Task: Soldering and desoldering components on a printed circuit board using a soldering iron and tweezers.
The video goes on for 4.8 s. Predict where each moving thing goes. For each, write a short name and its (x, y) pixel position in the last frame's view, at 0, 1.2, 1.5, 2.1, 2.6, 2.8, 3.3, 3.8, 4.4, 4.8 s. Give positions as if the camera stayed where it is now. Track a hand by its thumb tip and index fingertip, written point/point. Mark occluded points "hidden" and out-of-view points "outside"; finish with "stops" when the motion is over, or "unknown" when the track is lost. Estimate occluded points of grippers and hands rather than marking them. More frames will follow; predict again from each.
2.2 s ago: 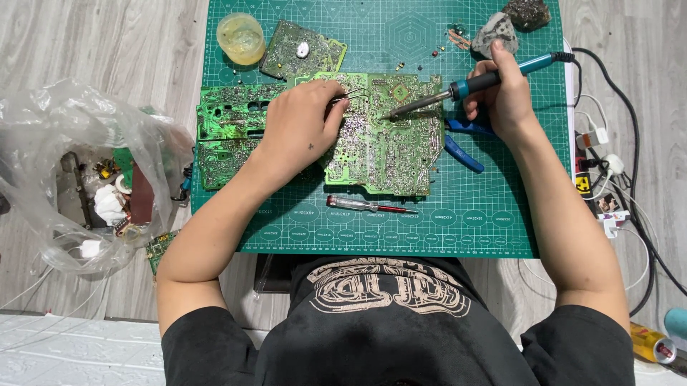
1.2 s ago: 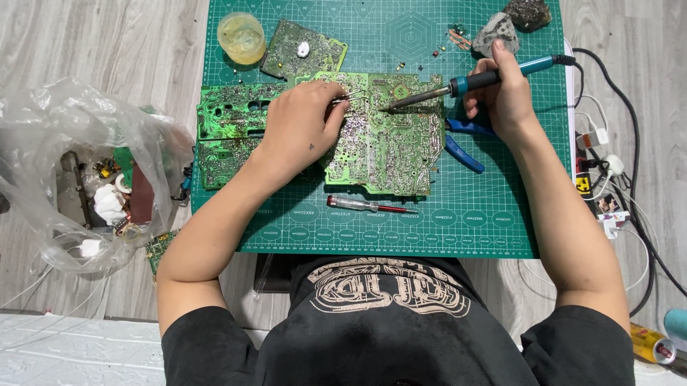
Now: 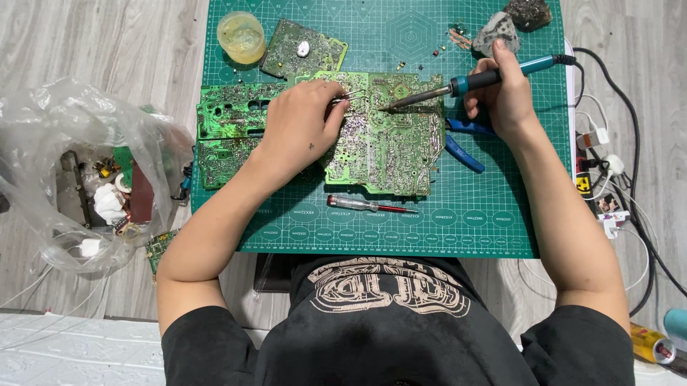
black curved tweezers: (345, 98) (345, 98) (344, 98) (343, 104) (343, 110) (343, 110) (344, 113) (344, 109) stops
left hand: (341, 102)/(339, 95) (340, 103)/(340, 95) (338, 106)/(338, 93) (338, 108)/(336, 104) (338, 113)/(335, 109) (339, 115)/(334, 110) (340, 116)/(337, 113) (341, 114)/(337, 110) (339, 109)/(337, 106) (339, 108)/(336, 104)

